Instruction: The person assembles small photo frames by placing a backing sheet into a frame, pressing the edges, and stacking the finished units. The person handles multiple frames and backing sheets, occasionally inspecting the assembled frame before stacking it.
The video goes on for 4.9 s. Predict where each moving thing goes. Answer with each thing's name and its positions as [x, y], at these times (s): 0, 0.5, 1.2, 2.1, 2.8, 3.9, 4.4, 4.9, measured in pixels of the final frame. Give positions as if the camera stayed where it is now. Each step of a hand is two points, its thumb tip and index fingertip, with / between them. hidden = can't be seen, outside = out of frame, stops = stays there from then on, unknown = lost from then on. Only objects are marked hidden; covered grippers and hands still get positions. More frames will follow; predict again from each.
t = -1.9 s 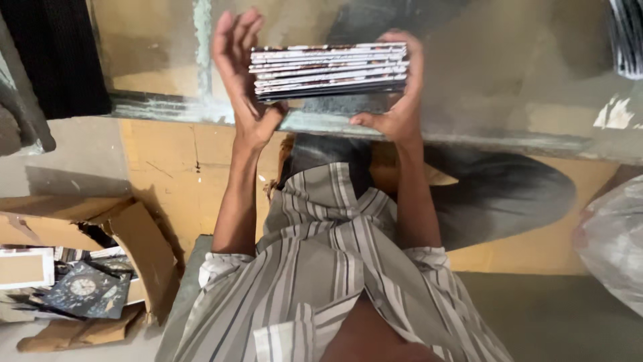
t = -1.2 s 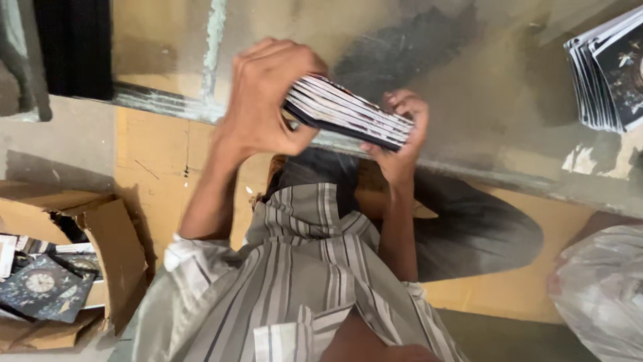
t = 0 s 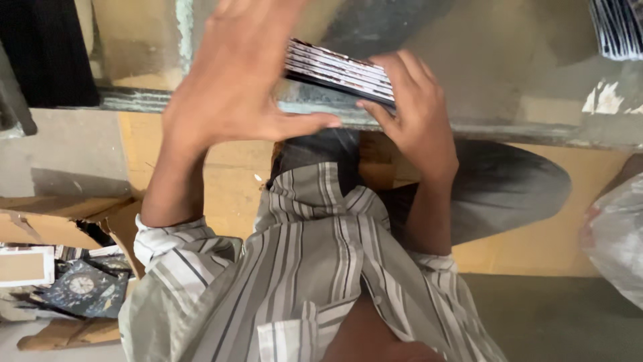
stack of dark clock-print covers: [337, 74] [372, 73] [376, 84] [260, 82] [117, 57] [149, 20] stops
left hand: [329, 115]/outside [356, 119]/[384, 2] [346, 99]/[347, 66] [277, 92]/[254, 38] [190, 145]/[206, 135] [204, 130]/[209, 126] unknown
right hand: [355, 102]/[370, 65] [363, 99]/[394, 40] [353, 115]/[436, 43] [294, 105]/[300, 72] [144, 40]/[175, 35] [211, 34]/outside [514, 25]/outside [537, 36]/[562, 9]

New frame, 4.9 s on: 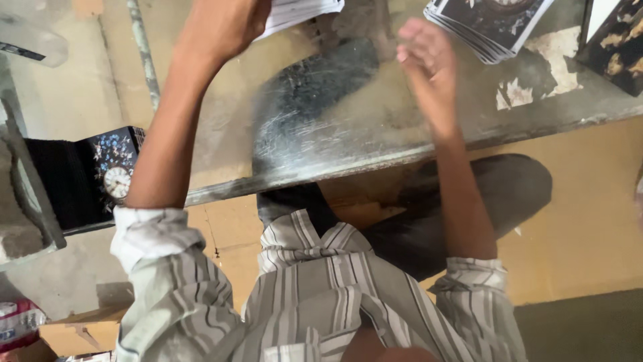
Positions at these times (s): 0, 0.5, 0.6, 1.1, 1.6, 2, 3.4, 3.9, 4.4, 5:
cardboard cover with dark paper wrap: [291, 12] [321, 134] [324, 126] [336, 91] [338, 88] [337, 87] [328, 94] [348, 108] [347, 89] [346, 95]
left hand: [259, 7]/[256, 4] [313, 124]/[334, 109] [303, 112]/[322, 103] [306, 74]/[329, 46] [315, 73]/[329, 59] [329, 76]/[328, 62] [285, 57]/[299, 30] [319, 100]/[347, 75] [324, 79]/[340, 56] [291, 76]/[289, 61]
right hand: [402, 56]/[415, 26] [362, 131]/[362, 115] [363, 117]/[363, 98] [368, 65]/[363, 46] [355, 77]/[357, 63] [355, 95]/[398, 47] [366, 117]/[362, 110] [366, 96]/[372, 77] [363, 79]/[361, 71] [371, 106]/[415, 90]

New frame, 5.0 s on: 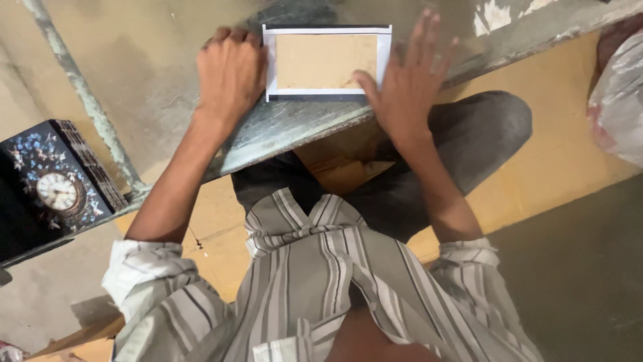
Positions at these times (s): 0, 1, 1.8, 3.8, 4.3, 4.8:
cardboard cover with dark paper wrap: [327, 62] [340, 87] [345, 92] [316, 92] [313, 99] [313, 86]
left hand: [262, 50]/[255, 31] [300, 24]/[317, 53] [322, 53]/[326, 49] unknown
right hand: [356, 72]/[400, 46] [389, 34]/[365, 50] [374, 45]/[370, 40] [323, 77]/[375, 17] [315, 91]/[385, 32] [307, 113]/[369, 27]

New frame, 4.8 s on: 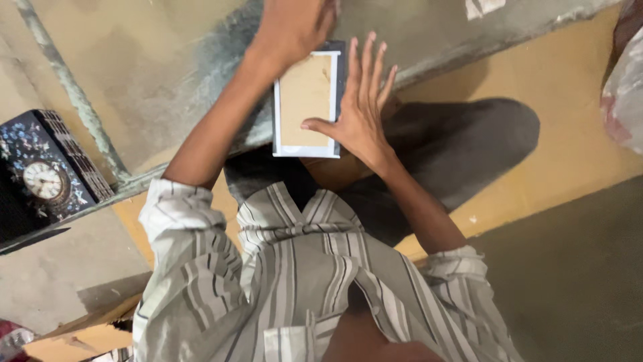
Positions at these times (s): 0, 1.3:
cardboard cover with dark paper wrap: [307, 101] [336, 63]
left hand: [331, 24]/[320, 11] [285, 28]/[311, 36]
right hand: [300, 128]/[361, 46] [403, 23]/[385, 44]

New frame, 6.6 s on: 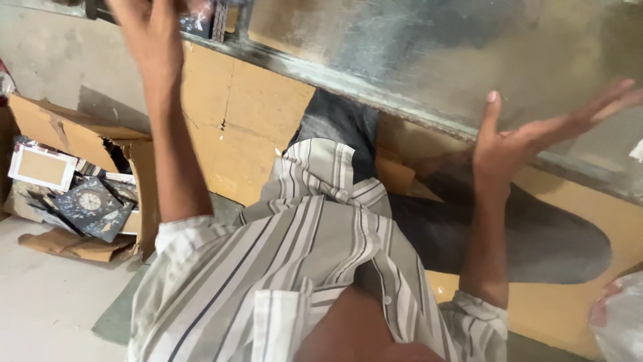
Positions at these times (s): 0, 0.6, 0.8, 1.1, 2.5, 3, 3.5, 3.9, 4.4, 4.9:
cardboard cover with dark paper wrap: [194, 15] [174, 7] outside outside [209, 15] stops
cardboard cover with dark paper wrap: hidden hidden hidden hidden hidden hidden hidden [502, 97] [462, 141] [492, 104]
left hand: outside [232, 16]/outside [225, 11]/outside [219, 8]/outside unknown
right hand: [495, 115]/[586, 110] [480, 112]/[569, 94] [480, 113]/[573, 92] [485, 115]/[582, 96] [506, 93]/[589, 67] [518, 91]/[610, 70] [604, 117]/outside [511, 144]/[512, 127] [494, 147]/[513, 128] [533, 100]/[541, 84]

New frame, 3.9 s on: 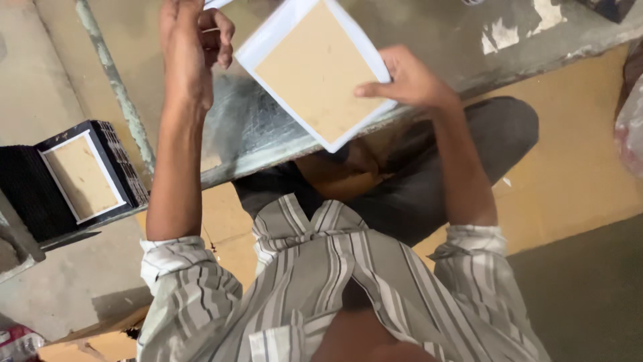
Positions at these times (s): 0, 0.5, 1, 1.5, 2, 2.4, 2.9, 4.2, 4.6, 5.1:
cardboard cover with dark paper wrap: [318, 72] [326, 121] [328, 78] [323, 79] [333, 77] [343, 61] [325, 69] [348, 92] [342, 78] [343, 80]
left hand: outside [294, 122]/[317, 106] [293, 56]/[305, 34] [296, 62]/[306, 49] [292, 63]/[281, 55] [338, 81]/[307, 30] [310, 31]/[292, 17] [313, 78]/[338, 55] [300, 75]/[325, 37] [314, 74]/[331, 58]
right hand: [353, 98]/[349, 84] [350, 108]/[353, 84] [355, 53]/[350, 38] [332, 64]/[335, 40] [335, 86]/[387, 34] [342, 79]/[403, 27] [317, 103]/[365, 26] [359, 77]/[368, 54] [350, 66]/[356, 43] [357, 69]/[360, 58]

